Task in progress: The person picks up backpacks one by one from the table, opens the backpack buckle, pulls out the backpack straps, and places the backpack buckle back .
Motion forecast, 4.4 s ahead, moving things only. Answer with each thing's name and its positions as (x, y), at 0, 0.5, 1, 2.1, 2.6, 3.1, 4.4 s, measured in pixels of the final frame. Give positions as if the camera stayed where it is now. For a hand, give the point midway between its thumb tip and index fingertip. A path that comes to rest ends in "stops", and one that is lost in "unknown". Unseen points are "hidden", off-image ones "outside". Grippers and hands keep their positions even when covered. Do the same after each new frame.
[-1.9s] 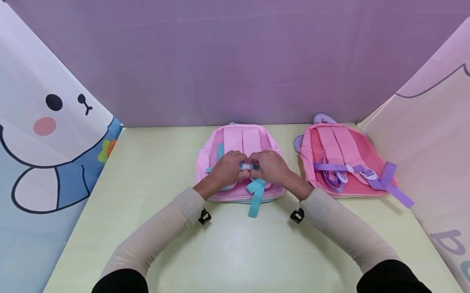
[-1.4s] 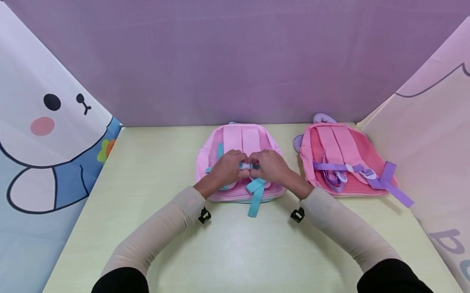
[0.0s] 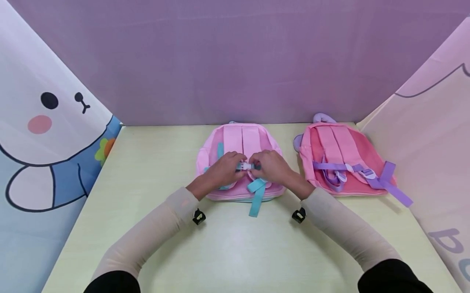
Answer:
left hand: (244, 166) (239, 168) (236, 166) (239, 165) (235, 164) stops
right hand: (248, 168) (249, 168) (249, 169) (242, 166) stops

